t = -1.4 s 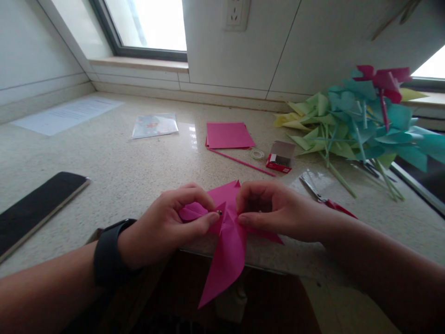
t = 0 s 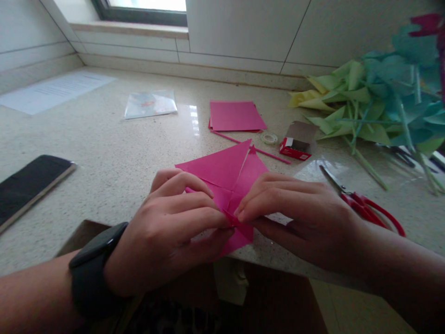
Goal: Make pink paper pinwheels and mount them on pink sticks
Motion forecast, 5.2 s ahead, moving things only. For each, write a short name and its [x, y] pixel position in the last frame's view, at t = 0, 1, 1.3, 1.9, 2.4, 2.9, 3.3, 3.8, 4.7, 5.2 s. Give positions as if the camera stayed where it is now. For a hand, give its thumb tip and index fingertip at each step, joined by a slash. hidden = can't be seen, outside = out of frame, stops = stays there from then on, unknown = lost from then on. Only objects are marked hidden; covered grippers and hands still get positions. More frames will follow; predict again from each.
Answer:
pink paper pinwheel: [229, 196] [232, 193] [232, 194] [235, 196] [232, 191] [233, 191] [232, 188] [228, 185] [220, 187] [217, 186]
left hand: [225, 228]/[227, 227] [229, 222]/[229, 208] [224, 223]/[226, 220] [220, 222]/[225, 225] [225, 225]/[230, 228] [225, 224]/[231, 225] [226, 221]/[230, 223] [228, 223]/[232, 225] [234, 220]/[235, 223] [232, 220]/[232, 220]
right hand: [248, 222]/[244, 228] [249, 222]/[243, 231] [251, 223]/[241, 229] [260, 166]/[268, 170] [257, 170]/[256, 159] [262, 167]/[261, 160] [269, 174]/[258, 171] [256, 178]/[256, 172] [242, 197]/[236, 192] [242, 201]/[240, 198]

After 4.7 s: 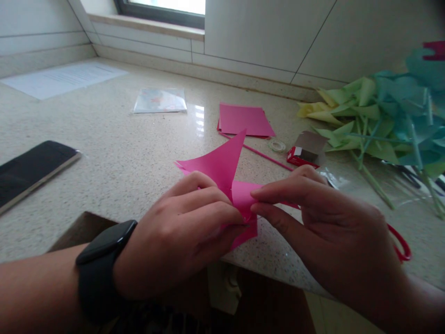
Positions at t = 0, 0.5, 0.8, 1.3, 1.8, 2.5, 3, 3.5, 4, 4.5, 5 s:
pink paper pinwheel: [232, 190] [228, 189] [227, 188] [225, 189] [226, 187] [226, 185] [227, 186] [229, 184] [243, 178] [252, 173] [254, 176]
left hand: [244, 226]/[245, 229] [243, 226]/[242, 226] [241, 224]/[239, 226] [242, 226]/[239, 226] [240, 225]/[238, 228] [237, 223]/[240, 225] [236, 219]/[240, 214] [229, 210]/[238, 206] [196, 169]/[202, 148] [198, 158]/[216, 163] [210, 181]/[225, 183]
right hand: [254, 203]/[249, 197] [254, 208]/[252, 204] [254, 210]/[252, 203] [253, 218]/[252, 207] [254, 214]/[256, 208] [255, 216]/[258, 210] [255, 216]/[257, 201] [252, 208]/[252, 186] [268, 194]/[274, 169] [285, 180]/[280, 157] [287, 176]/[281, 157]

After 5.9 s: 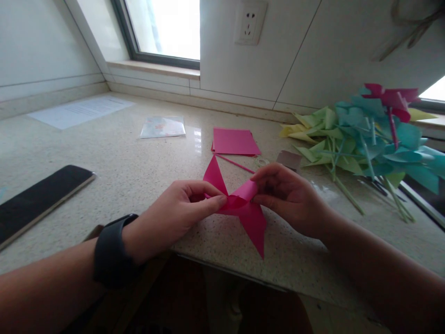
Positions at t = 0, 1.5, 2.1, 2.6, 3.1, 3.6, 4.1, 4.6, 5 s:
pink paper pinwheel: [236, 201] [232, 204] [237, 207] [240, 208] [240, 210] [238, 211] [236, 212] [229, 209] [231, 204]
left hand: [231, 199]/[230, 208] [234, 209]/[238, 220] [237, 205]/[240, 216] [240, 210]/[246, 230] [242, 214]/[248, 229] [244, 212]/[252, 223] [240, 212]/[241, 229] [235, 219]/[234, 227] [237, 209]/[236, 219]
right hand: [253, 199]/[253, 183] [242, 205]/[247, 192] [247, 207]/[252, 193] [249, 210]/[253, 195] [248, 213]/[252, 196] [243, 210]/[241, 191] [242, 213]/[235, 189] [241, 214]/[235, 190] [243, 207]/[238, 178]

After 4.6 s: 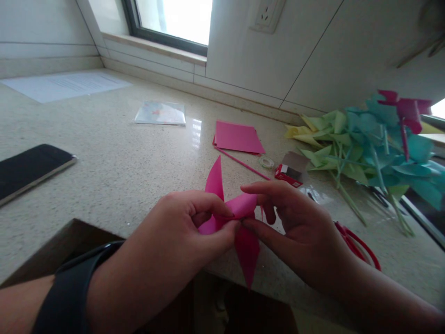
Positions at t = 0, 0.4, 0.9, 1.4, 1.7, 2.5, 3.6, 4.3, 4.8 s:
pink paper pinwheel: [232, 212] [235, 206] [237, 205] [240, 202] [239, 199] [251, 200] [256, 213] [260, 214] [261, 215]
left hand: [239, 224]/[237, 233] [242, 214]/[240, 225] [246, 217]/[239, 222] [228, 185]/[219, 170] [239, 218]/[237, 198] [252, 236]/[261, 209] [269, 246]/[275, 196] [262, 250]/[273, 206] [258, 253]/[272, 209]
right hand: [245, 219]/[242, 191] [248, 211]/[246, 177] [251, 211]/[252, 180] [259, 206]/[266, 175] [257, 207]/[266, 176] [265, 201]/[291, 152] [262, 211]/[286, 157] [261, 212]/[282, 155] [263, 212]/[274, 159]

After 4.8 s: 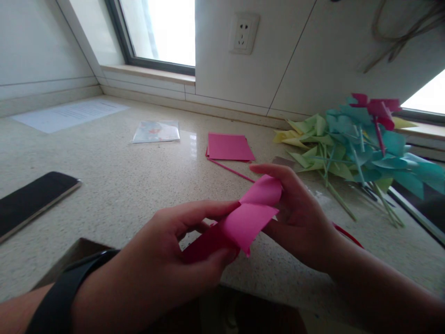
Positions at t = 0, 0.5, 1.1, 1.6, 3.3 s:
pink paper pinwheel: [243, 219] [247, 221] [245, 239] [239, 231] [243, 196]
left hand: [240, 252]/[251, 213] [241, 251]/[250, 210] [241, 269]/[250, 223] [227, 209]/[229, 220] [198, 205]/[212, 184]

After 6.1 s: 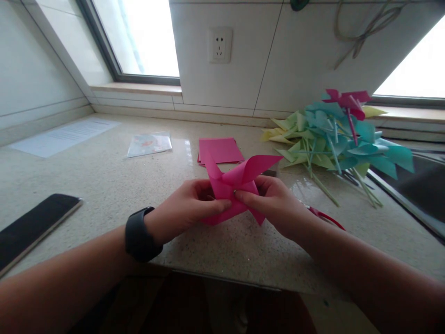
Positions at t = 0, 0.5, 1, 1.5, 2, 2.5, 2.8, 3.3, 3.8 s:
pink paper pinwheel: [232, 189] [230, 192] [229, 192] [236, 218] [242, 227] [249, 206] [293, 148] [287, 145] [281, 145]
pink stick: [230, 173] [230, 173] [230, 173] [230, 173] [230, 173] [230, 173] [230, 173] [238, 178] [234, 199]
left hand: [235, 203]/[238, 193] [232, 201]/[233, 195] [231, 203]/[228, 203] [231, 224]/[234, 213] [220, 229]/[237, 223] [219, 214]/[218, 166] [221, 185]/[229, 180] [236, 179]/[237, 181] [221, 205]/[232, 204]
right hand: [233, 195]/[230, 191] [229, 200]/[227, 195] [230, 202]/[226, 195] [253, 209]/[240, 211] [270, 230]/[249, 230] [273, 209]/[257, 211] [296, 151]/[291, 151] [284, 152]/[289, 151] [283, 150]/[284, 154]

